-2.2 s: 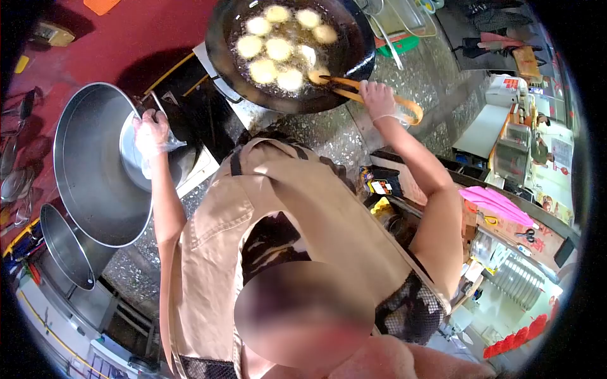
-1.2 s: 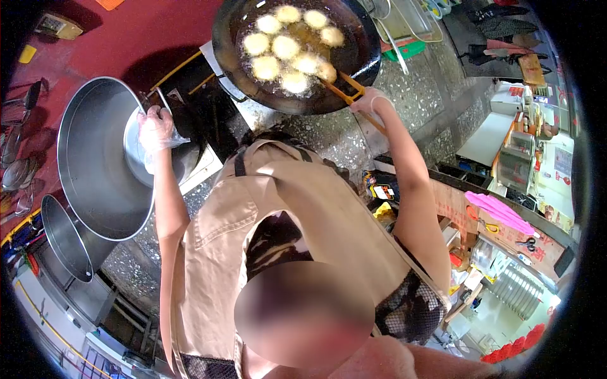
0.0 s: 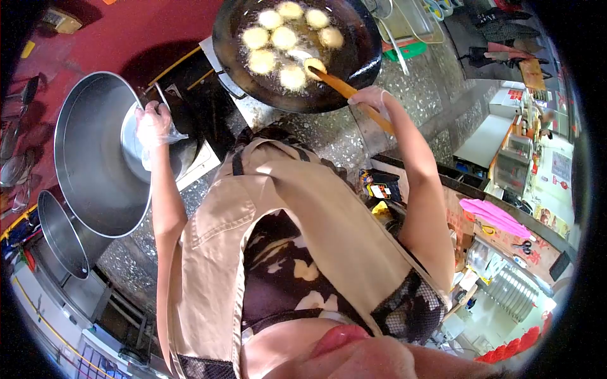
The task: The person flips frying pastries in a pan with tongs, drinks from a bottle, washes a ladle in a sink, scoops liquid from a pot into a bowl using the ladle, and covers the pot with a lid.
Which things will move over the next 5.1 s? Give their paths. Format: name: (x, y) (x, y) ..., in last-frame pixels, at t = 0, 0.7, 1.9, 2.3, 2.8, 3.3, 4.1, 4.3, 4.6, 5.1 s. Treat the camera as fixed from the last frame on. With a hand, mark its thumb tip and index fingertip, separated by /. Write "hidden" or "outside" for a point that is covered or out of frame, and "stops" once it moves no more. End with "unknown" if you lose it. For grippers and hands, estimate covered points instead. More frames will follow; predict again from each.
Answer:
wooden tongs: (353, 96) (358, 99) (365, 104) (359, 97) (358, 89) (298, 80) (292, 79) (292, 71) (287, 55) (296, 65)
round golden pastry: (314, 68) (320, 65) (320, 81) stops
round pastry with dark spots: (255, 38) (255, 38) (255, 38) (255, 38) (255, 38) (255, 38) (255, 38) (255, 38) (249, 17) (248, 21)
right hand: (352, 104)/(359, 104) (353, 93)/(351, 103) (372, 115)/(374, 93) (355, 108)/(371, 89) (372, 85)/(344, 85) (303, 99)/(317, 74) (294, 100)/(309, 81) (283, 79)/(289, 81) (284, 66)/(295, 57) (283, 69)/(288, 67)

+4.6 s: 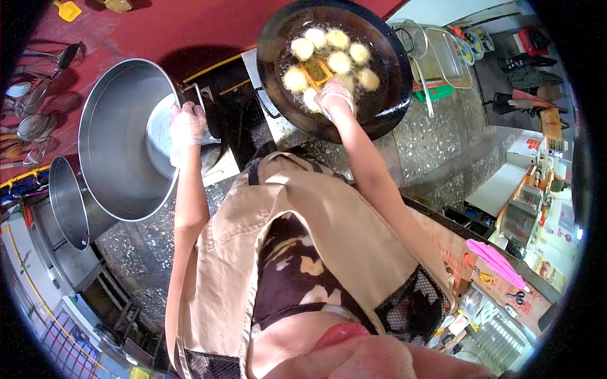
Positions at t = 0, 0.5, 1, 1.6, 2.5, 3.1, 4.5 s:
wooden tongs: (324, 83) (332, 95) (326, 75) (325, 92) (336, 77) (383, 88) (345, 132)
round pastry with dark spots: (302, 48) (309, 79) stops
round pale pastry: (315, 38) (315, 38) (319, 37) (307, 57) (324, 64) stops
round pale pastry: (338, 39) (338, 39) (338, 39) (338, 39) (319, 42) (330, 45) (330, 45)
right hand: (320, 95)/(331, 87) (320, 97)/(324, 96) (313, 78)/(321, 81) (318, 102)/(335, 93) (326, 82)/(335, 84) (377, 93)/(396, 79) (346, 140)/(357, 131)

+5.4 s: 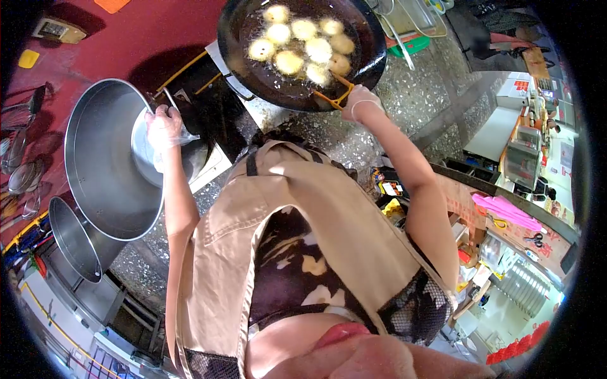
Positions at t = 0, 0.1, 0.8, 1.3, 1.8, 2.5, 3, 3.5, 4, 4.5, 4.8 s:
wooden tongs: (345, 99) (345, 97) (363, 94) (342, 78) (363, 90) (353, 101) (361, 105) (328, 81) (318, 79) (313, 75) (319, 79)
round golden pastry: (339, 64) (339, 64) (332, 67) (329, 67) (326, 71) (324, 77) (319, 80) (295, 78) stops
left hand: (172, 109)/(165, 108) (171, 109)/(165, 109) (170, 110)/(164, 108) (170, 111)/(165, 110) (171, 110)/(165, 110) (171, 110)/(164, 109) (171, 110)/(164, 109) (171, 110)/(165, 110) (116, 121)/(149, 89) (86, 113)/(140, 58) unknown
right hand: (347, 111)/(359, 96) (345, 110)/(355, 95) (358, 104)/(370, 101) (342, 82)/(352, 74) (359, 102)/(372, 96) (350, 113)/(365, 103) (364, 117)/(374, 106) (327, 97)/(348, 75) (311, 96)/(330, 80) (307, 96)/(330, 75) (312, 99)/(338, 77)

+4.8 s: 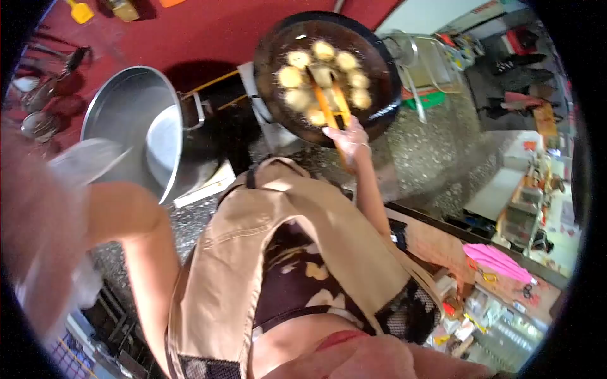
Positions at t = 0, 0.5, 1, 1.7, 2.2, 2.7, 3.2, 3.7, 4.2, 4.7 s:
wooden tongs: (335, 116) (336, 116) (331, 115) (331, 117) (335, 117) (349, 111) (362, 109) (374, 125) (369, 129) (366, 136)
round golden pastry: (360, 99) (360, 99) (360, 99) (360, 99) (360, 99) (360, 99) (360, 99) (361, 96) (352, 103) (344, 111)
right hand: (325, 132)/(352, 117) (325, 131)/(351, 121) (319, 131)/(344, 120) (319, 135)/(344, 124) (323, 133)/(350, 122) (338, 123)/(364, 116) (350, 120)/(377, 114) (369, 134)/(383, 135) (366, 142)/(381, 133) (362, 148)/(377, 138)

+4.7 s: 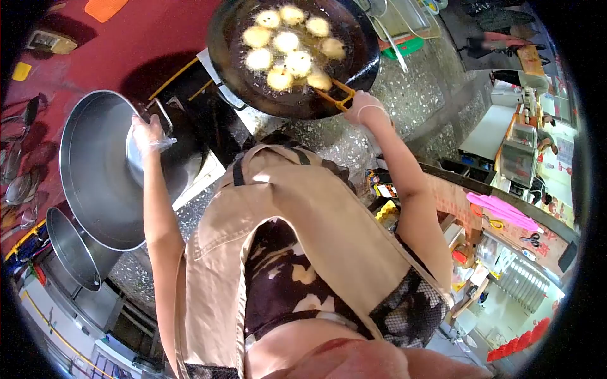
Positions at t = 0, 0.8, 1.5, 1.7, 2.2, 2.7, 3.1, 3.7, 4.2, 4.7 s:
wooden tongs: (348, 100) (355, 94) (360, 82) (357, 68) (364, 67) (365, 74) (362, 75) (366, 83) (364, 88) (364, 91)
round golden pastry: (320, 81) (333, 80) stops
round golden pastry: (332, 48) (332, 48) (332, 48) (337, 44) (343, 47) (343, 54) (344, 56) (343, 65) (339, 66) (338, 70)
right hand: (347, 115)/(361, 100) (357, 103)/(366, 91) (361, 97)/(375, 81) (357, 75)/(370, 60) (362, 76)/(373, 66) (368, 79)/(374, 70) (367, 81)/(372, 72) (371, 86)/(375, 80) (369, 94)/(373, 86) (369, 97)/(373, 89)

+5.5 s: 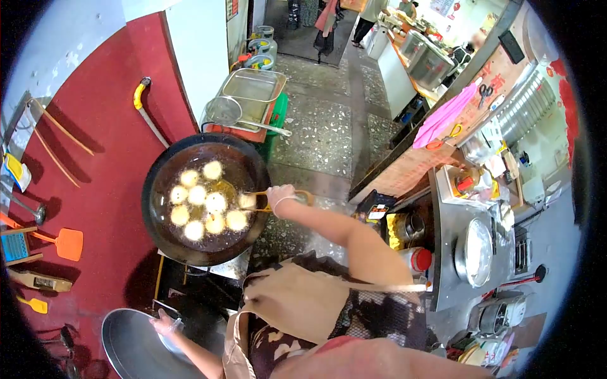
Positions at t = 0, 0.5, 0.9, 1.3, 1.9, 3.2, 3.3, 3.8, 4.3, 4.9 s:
wooden tongs: (272, 200) (264, 215) (258, 219) (263, 207) (263, 201) (265, 201) (263, 200) (260, 208) (260, 210) (253, 226)
round golden pastry: (247, 201) (239, 223) (228, 234) (233, 220) (234, 213) (235, 220) (233, 219) (233, 219) (234, 221) (226, 236)
right hand: (277, 203)/(275, 194) (274, 220)/(275, 213) (267, 229)/(263, 210) (272, 218)/(267, 198) (270, 208)/(266, 191) (275, 208)/(267, 190) (274, 209)/(266, 191) (268, 217)/(263, 199) (269, 220)/(265, 202) (262, 234)/(258, 215)

